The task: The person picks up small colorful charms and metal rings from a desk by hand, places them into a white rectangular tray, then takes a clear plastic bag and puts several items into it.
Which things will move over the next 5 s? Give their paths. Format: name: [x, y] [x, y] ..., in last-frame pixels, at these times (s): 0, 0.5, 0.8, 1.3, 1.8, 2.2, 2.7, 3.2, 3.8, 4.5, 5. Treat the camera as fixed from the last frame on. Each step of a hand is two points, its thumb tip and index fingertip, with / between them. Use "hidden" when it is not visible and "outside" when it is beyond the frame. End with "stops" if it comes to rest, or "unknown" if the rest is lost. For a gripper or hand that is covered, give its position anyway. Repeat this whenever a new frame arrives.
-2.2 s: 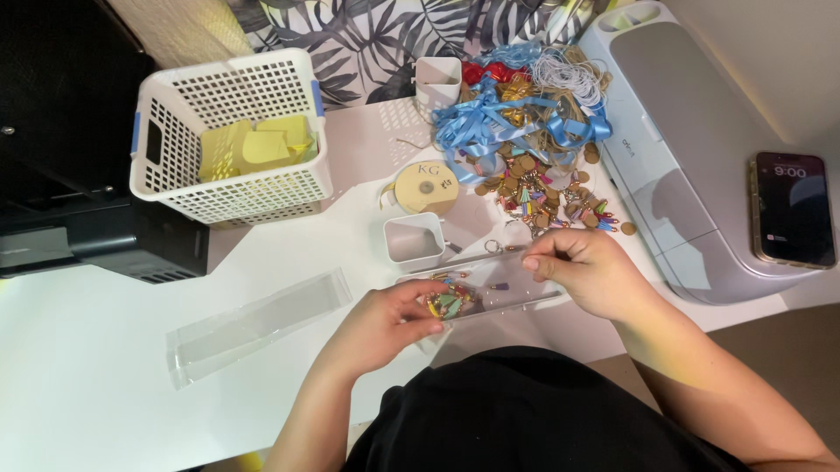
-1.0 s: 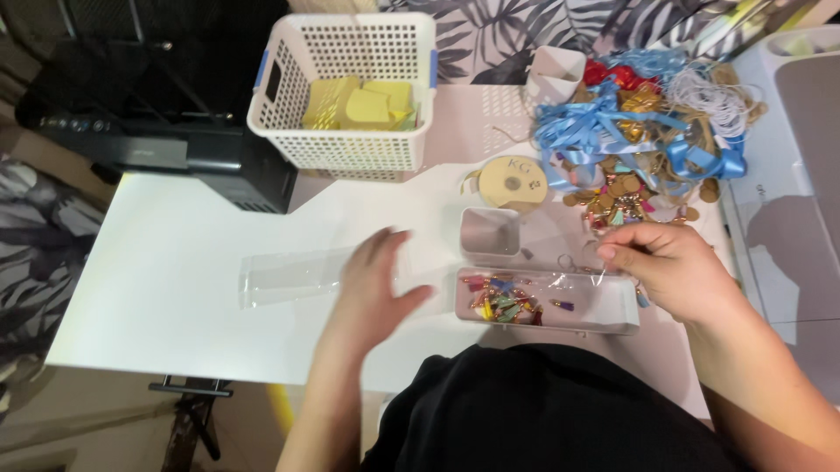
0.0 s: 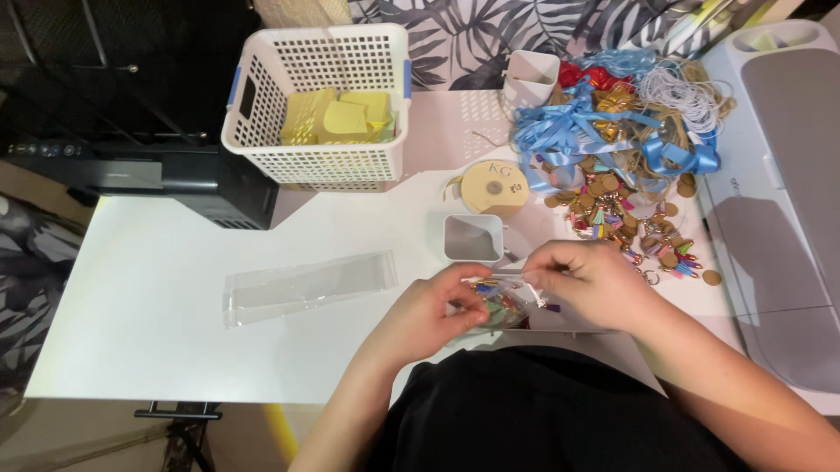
clear plastic bag: [505, 288] [487, 277] [394, 230] [422, 232] [481, 245] [481, 250] [493, 265] [489, 253] [488, 221] [479, 247] [446, 272]
mint green tassel bunch: [499, 309] [499, 309] [499, 309] [511, 299] [537, 238] [495, 243] [509, 253] [489, 262] hidden hidden hidden
left hand: [480, 319]/[487, 277] [459, 288]/[482, 264] [405, 268]/[390, 228] [435, 253]/[379, 195] [493, 268]/[460, 192] [503, 277]/[476, 193] [508, 283]/[487, 193] [479, 227]/[477, 168] [460, 212]/[478, 133] [450, 275]/[463, 256] [458, 273]/[457, 233]
right hand: [534, 277]/[528, 276] [499, 263]/[489, 258] [492, 307]/[484, 289] [515, 299]/[509, 292] [542, 240]/[549, 223] [512, 241]/[505, 233] [527, 252]/[511, 237] [506, 253]/[504, 252] [487, 262]/[471, 245] [513, 224]/[509, 221] [466, 258]/[458, 249]

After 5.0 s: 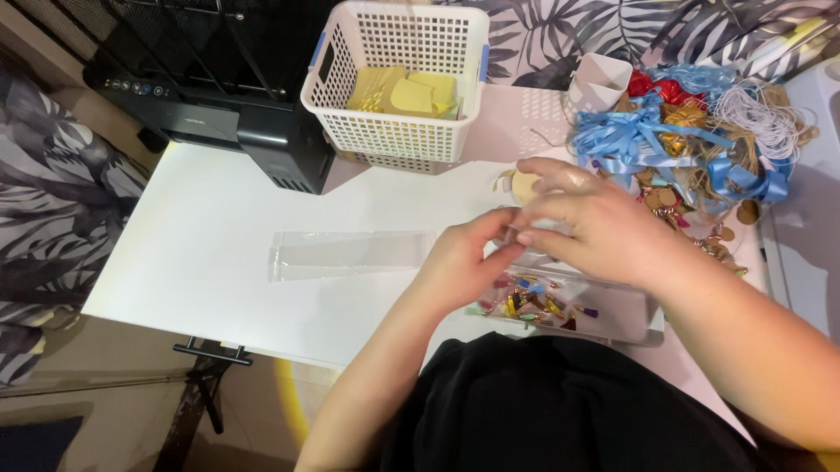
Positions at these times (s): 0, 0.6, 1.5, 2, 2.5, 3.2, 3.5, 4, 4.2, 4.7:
clear plastic bag: [505, 249] [474, 244] [529, 223] [529, 218] [522, 215] [479, 230] [478, 235] [450, 239] [439, 229] [438, 208]
pink and green tassel bunch: hidden [515, 294] [575, 166] [547, 185] [520, 198] hidden hidden hidden hidden hidden
left hand: [516, 252]/[521, 214] [469, 204]/[469, 195] [523, 229]/[521, 212] [531, 227]/[524, 207] [525, 230]/[513, 192] [468, 185]/[470, 179] [465, 200]/[473, 190] [414, 195]/[417, 167] [412, 193]/[435, 181] [429, 203]/[442, 175]
right hand: [530, 236]/[522, 227] [522, 314]/[513, 303] [593, 173]/[584, 152] [565, 178]/[558, 174] [547, 204]/[540, 196] [526, 213]/[520, 195] [519, 252]/[505, 245] [516, 247]/[513, 253] [516, 241]/[516, 247] [519, 251]/[519, 256]

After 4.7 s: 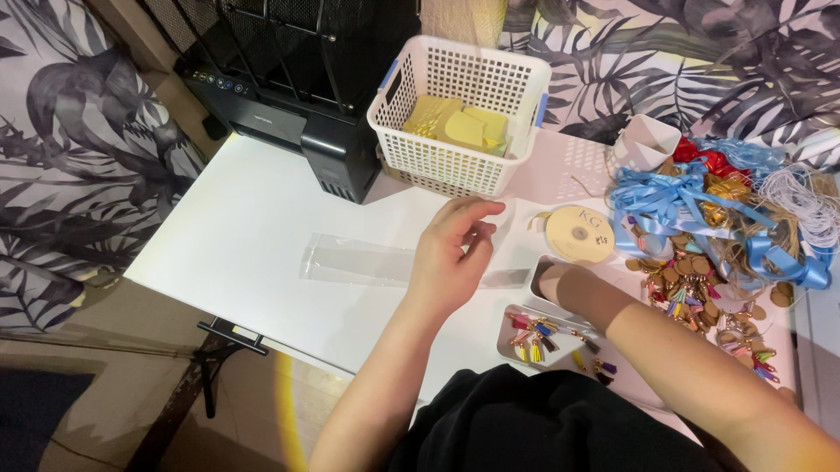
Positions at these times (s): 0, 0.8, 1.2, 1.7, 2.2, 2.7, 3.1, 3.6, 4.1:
clear plastic bag: [488, 236] [527, 256] [510, 289] [534, 270] [541, 266] [528, 289] [479, 295] [458, 295] [446, 292]
brown tassel charm: hidden [565, 226] [536, 232] hidden hidden hidden hidden hidden hidden
yellow and blue tassel bunch: [535, 342] [535, 342] [535, 342] [535, 342] [535, 342] [535, 342] [535, 342] [532, 343] [551, 336]
left hand: [481, 230]/[498, 206] [531, 240]/[550, 211] [531, 243]/[546, 211] [535, 229]/[568, 218] [549, 229]/[562, 192] [544, 320]/[545, 231] [483, 280]/[493, 249] [436, 272]/[435, 250] [446, 256]/[450, 232]
right hand: [544, 290]/[543, 295] [578, 233]/[578, 221] [543, 256]/[537, 240] [559, 264]/[567, 271] [554, 265]/[563, 250] [550, 272]/[547, 273] [562, 331]/[549, 317] [536, 357]/[531, 357] [554, 341]/[549, 326]

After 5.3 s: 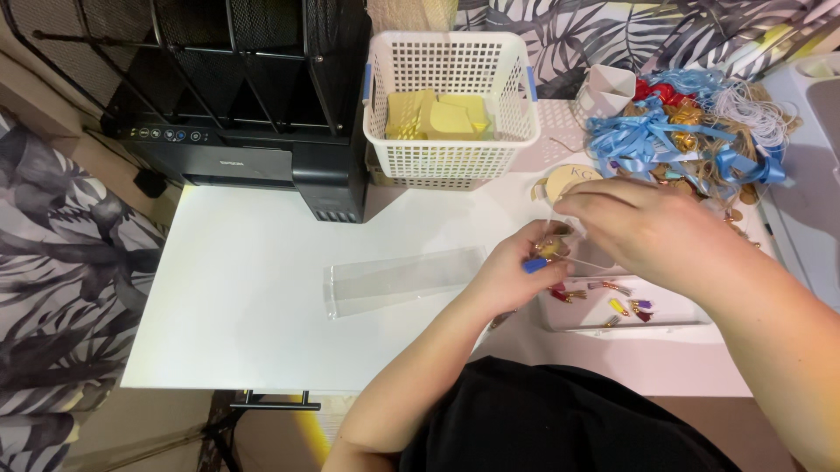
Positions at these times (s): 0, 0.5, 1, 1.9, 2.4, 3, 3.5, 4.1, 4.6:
clear plastic bag: [545, 256] [529, 265] [553, 255] [497, 269] [520, 294] [547, 279] [557, 277] [568, 289] [584, 280]
yellow and dark tassel bunch: [630, 308] [630, 308] [630, 308] [619, 303] [617, 296] [630, 272] [644, 246] [609, 245] [620, 242]
left hand: [569, 268]/[569, 235] [555, 266]/[556, 233] [561, 271]/[565, 237] [495, 249]/[489, 223] [518, 265]/[513, 242] [552, 242]/[544, 230] [544, 215]/[560, 209] [558, 228]/[569, 207] [588, 224]/[596, 203]
right hand: [600, 217]/[566, 208] [542, 263]/[537, 252] [583, 233]/[591, 222] [619, 317]/[618, 288] [614, 310]/[614, 288] [594, 313]/[587, 305] [642, 261]/[631, 248] [606, 252]/[587, 249] [605, 254]/[593, 249]

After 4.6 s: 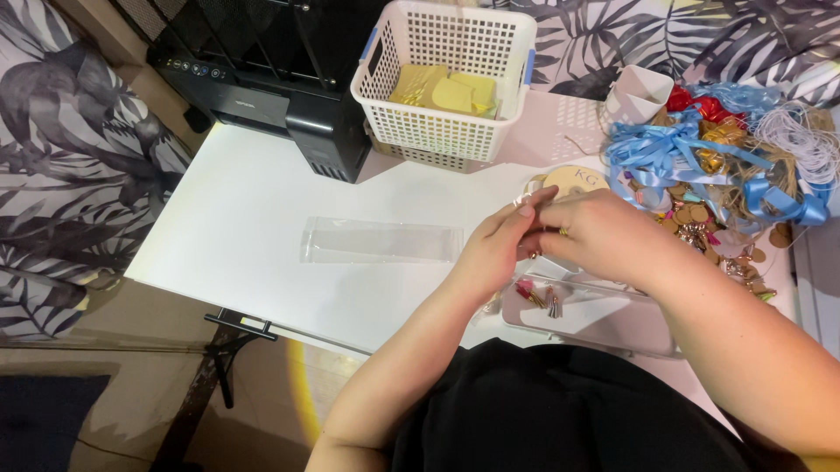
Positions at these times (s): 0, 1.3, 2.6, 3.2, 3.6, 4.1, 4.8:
clear plastic bag: [512, 262] [535, 244] [517, 259] [544, 250] [518, 292] [523, 277] [496, 250]
purple and gray tassel bunch: [551, 303] [551, 303] [551, 303] [551, 303] [551, 303] [551, 303] [528, 307]
left hand: [525, 206]/[546, 190] [525, 212]/[545, 185] [533, 204]/[530, 164] [546, 221]/[556, 188] [535, 307]/[543, 277] [506, 292]/[497, 278] [509, 272]/[495, 240]
right hand: [535, 239]/[528, 234] [565, 245]/[554, 241] [561, 244]/[544, 224] [578, 267]/[574, 265] [564, 280]/[564, 283] [557, 272]/[555, 263] [539, 318]/[532, 301]

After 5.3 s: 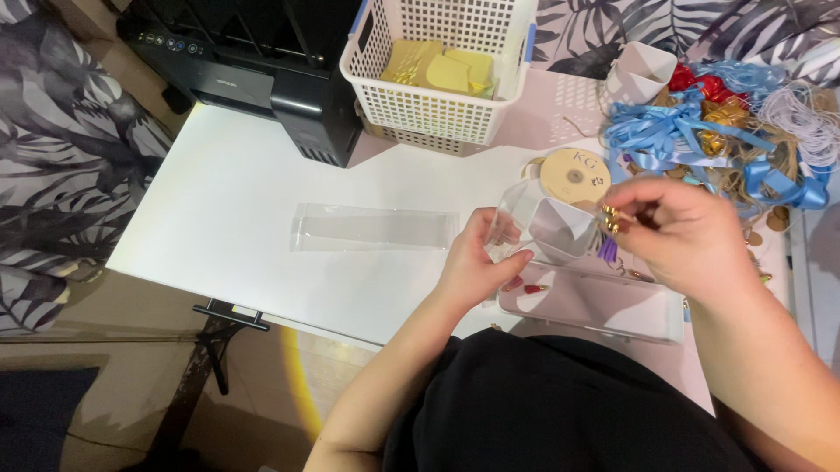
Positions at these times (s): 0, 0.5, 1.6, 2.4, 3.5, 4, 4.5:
clear plastic bag: [514, 236] [528, 235] [474, 224] [523, 233] [495, 234] [496, 227] [487, 226]
purple and gray tassel bunch: [606, 236] [550, 218] hidden hidden hidden hidden hidden
red tassel charm: [533, 288] [533, 288] [512, 285] [542, 215] hidden hidden hidden
pink tassel charm: hidden hidden [547, 241] hidden hidden [548, 218] [540, 223]
left hand: [527, 256]/[507, 231] [537, 265]/[517, 226] [492, 230]/[475, 199] [533, 253]/[520, 206] [482, 275]/[468, 246] [485, 270]/[475, 244] [483, 267]/[475, 235]
right hand: [610, 229]/[604, 206] [558, 208]/[563, 189] [522, 303]/[515, 276] [564, 204]/[557, 201] [543, 256]/[539, 251] [557, 227]/[548, 224] [539, 232]/[531, 225]

